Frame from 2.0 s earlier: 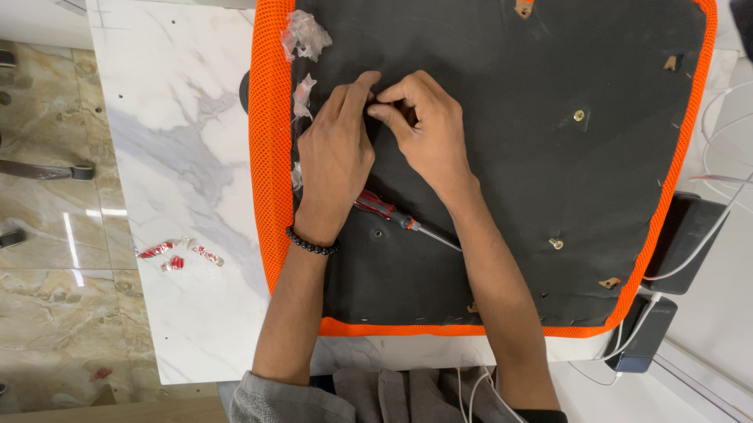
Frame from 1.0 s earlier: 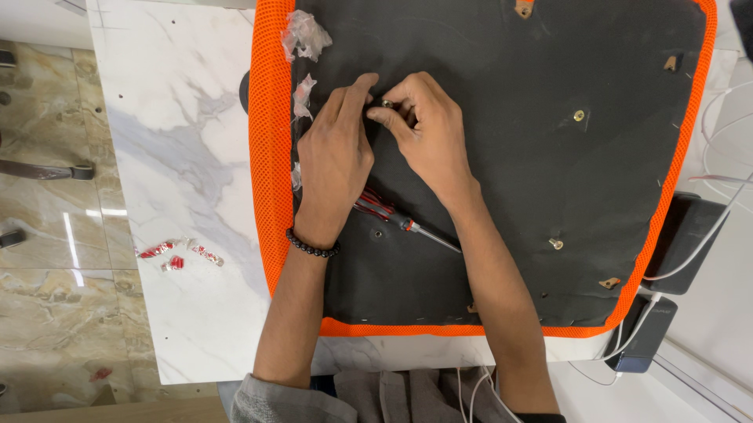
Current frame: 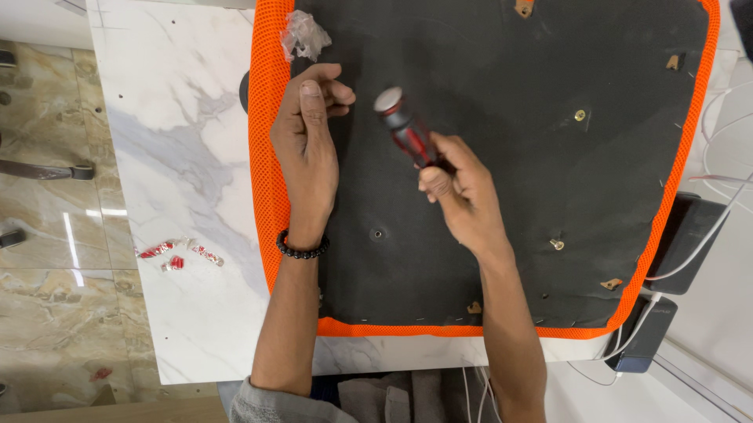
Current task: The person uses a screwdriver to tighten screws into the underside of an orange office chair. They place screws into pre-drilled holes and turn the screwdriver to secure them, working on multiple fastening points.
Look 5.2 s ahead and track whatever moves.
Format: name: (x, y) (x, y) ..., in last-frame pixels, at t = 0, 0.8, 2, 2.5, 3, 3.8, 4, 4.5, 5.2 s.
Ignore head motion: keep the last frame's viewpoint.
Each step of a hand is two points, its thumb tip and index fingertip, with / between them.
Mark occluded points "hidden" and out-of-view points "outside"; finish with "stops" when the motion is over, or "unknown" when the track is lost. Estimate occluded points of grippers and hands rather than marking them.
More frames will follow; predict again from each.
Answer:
red and black screwdriver: (428, 155) (455, 65) (403, 68) (410, 68) (406, 68) (401, 71) (407, 66) (406, 73) (410, 66)
left hand: (317, 84)/(341, 68) (376, 114)/(388, 78) (389, 98)/(391, 84) (390, 101)/(394, 88) (393, 100)/(395, 89) (390, 100)/(392, 82) (392, 100)/(397, 83) (389, 102)/(394, 87) (385, 104)/(395, 86)
right hand: (424, 174)/(414, 144) (430, 89)/(418, 85) (379, 91)/(395, 88) (383, 91)/(388, 79) (382, 91)/(383, 80) (380, 88)/(390, 82) stops

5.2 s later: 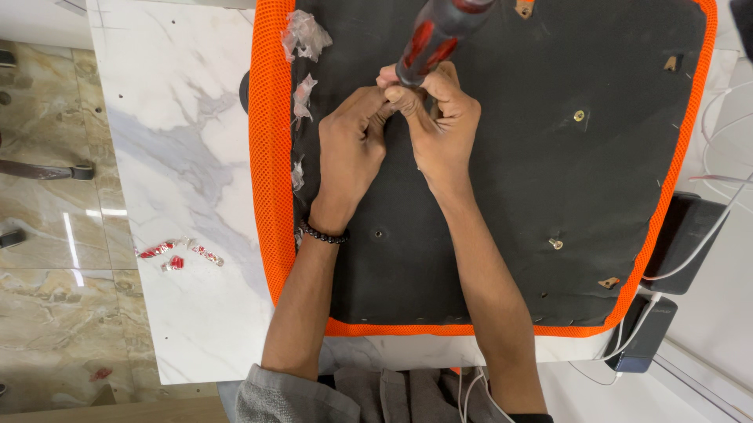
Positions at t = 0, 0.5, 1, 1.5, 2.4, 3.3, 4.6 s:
red and black screwdriver: (413, 68) (406, 78) (407, 68) (409, 80) (414, 80) (409, 77) (400, 83)

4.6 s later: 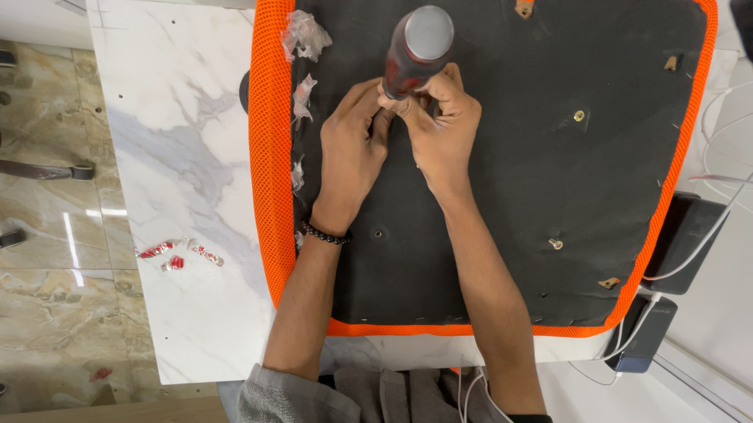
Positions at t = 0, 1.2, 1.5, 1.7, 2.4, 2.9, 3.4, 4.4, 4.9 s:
red and black screwdriver: (400, 82) (405, 68) (406, 69) (409, 76) (414, 78) (399, 79) (395, 82) (684, 107) (696, 89)
left hand: (386, 108)/(394, 86) (382, 108)/(394, 83) (388, 106)/(395, 76) (383, 111)/(394, 80) (385, 112)/(396, 86) (389, 106)/(395, 87) (385, 106)/(389, 95) (493, 142)/(507, 127) (573, 114)/(587, 96)
right hand: (381, 95)/(392, 92) (397, 104)/(397, 65) (402, 93)/(404, 62) (391, 94)/(420, 65) (391, 95)/(406, 59) (388, 98)/(399, 83) (380, 100)/(380, 86) (647, 109)/(634, 116) (654, 89)/(649, 96)

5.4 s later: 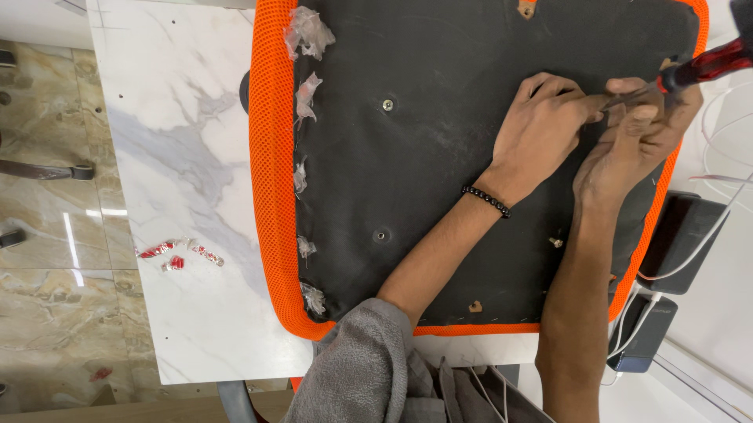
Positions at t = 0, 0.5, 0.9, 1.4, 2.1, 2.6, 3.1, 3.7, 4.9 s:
red and black screwdriver: (673, 79) (680, 84) (682, 94) (672, 97) (683, 93) (671, 96) (674, 93) (691, 101) (680, 96)
left hand: (580, 118)/(596, 110) (583, 111)/(591, 102) (602, 118)/(593, 103) (600, 115)/(593, 105) (598, 115)/(603, 96) (598, 118)/(602, 99) (596, 113)/(594, 102) (600, 118)/(597, 106) (589, 118)/(605, 102)
right hand: (642, 105)/(672, 73) (640, 99)/(635, 92) (633, 93)/(642, 98) (618, 98)/(627, 105) (632, 98)/(634, 107) (625, 101)/(620, 110) (618, 103)/(629, 105) (628, 98)/(640, 106) (629, 104)/(630, 108)

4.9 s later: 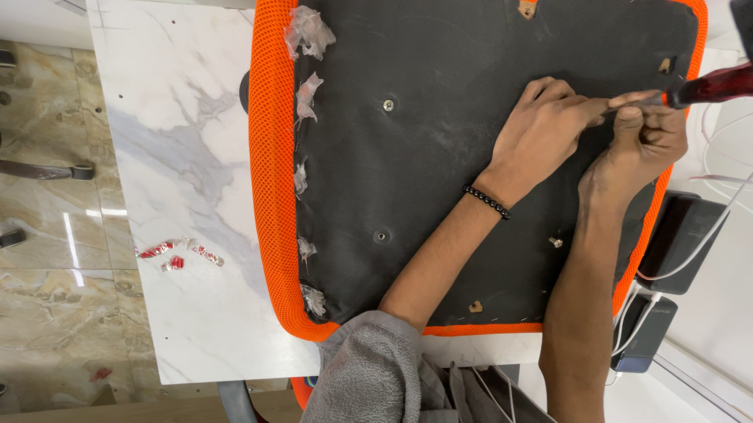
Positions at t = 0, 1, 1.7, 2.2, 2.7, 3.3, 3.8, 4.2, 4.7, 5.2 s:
red and black screwdriver: (679, 96) (683, 100) (691, 97) (690, 97) (671, 101) (694, 97) (699, 105) (666, 113) (518, 112) (464, 136)
left hand: (588, 119)/(604, 103) (600, 118)/(598, 105) (589, 119)/(602, 106) (590, 118)/(604, 101) (585, 117)/(594, 111) (596, 117)/(598, 109) (581, 122)/(601, 105) (589, 119)/(597, 101) (542, 155)/(547, 157) (540, 139)/(546, 126)
right hand: (628, 105)/(628, 109) (637, 100)/(630, 107) (637, 100)/(626, 110) (638, 103)/(630, 112) (630, 104)/(619, 109) (636, 104)/(623, 112) (640, 109)/(630, 114) (612, 105)/(605, 113) (578, 125)/(559, 117) (578, 117)/(594, 108)

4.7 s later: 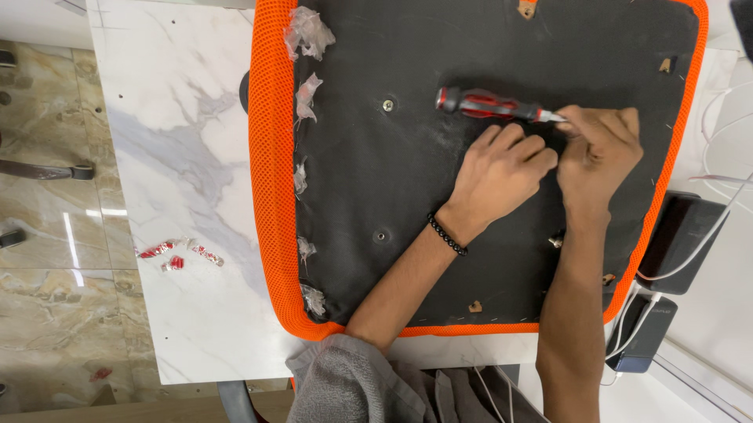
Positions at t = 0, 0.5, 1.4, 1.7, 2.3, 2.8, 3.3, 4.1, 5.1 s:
red and black screwdriver: (518, 110) (464, 135) stops
left hand: (542, 154)/(547, 156) (540, 138)/(546, 125) (538, 143)/(544, 128) stops
right hand: (579, 124)/(560, 116) (578, 116)/(594, 107) (586, 117)/(577, 115) (579, 126)/(582, 115) (582, 120)/(581, 113) (579, 121)/(583, 112) (582, 119)/(581, 114) (575, 125)/(582, 115) (580, 125)/(568, 125)

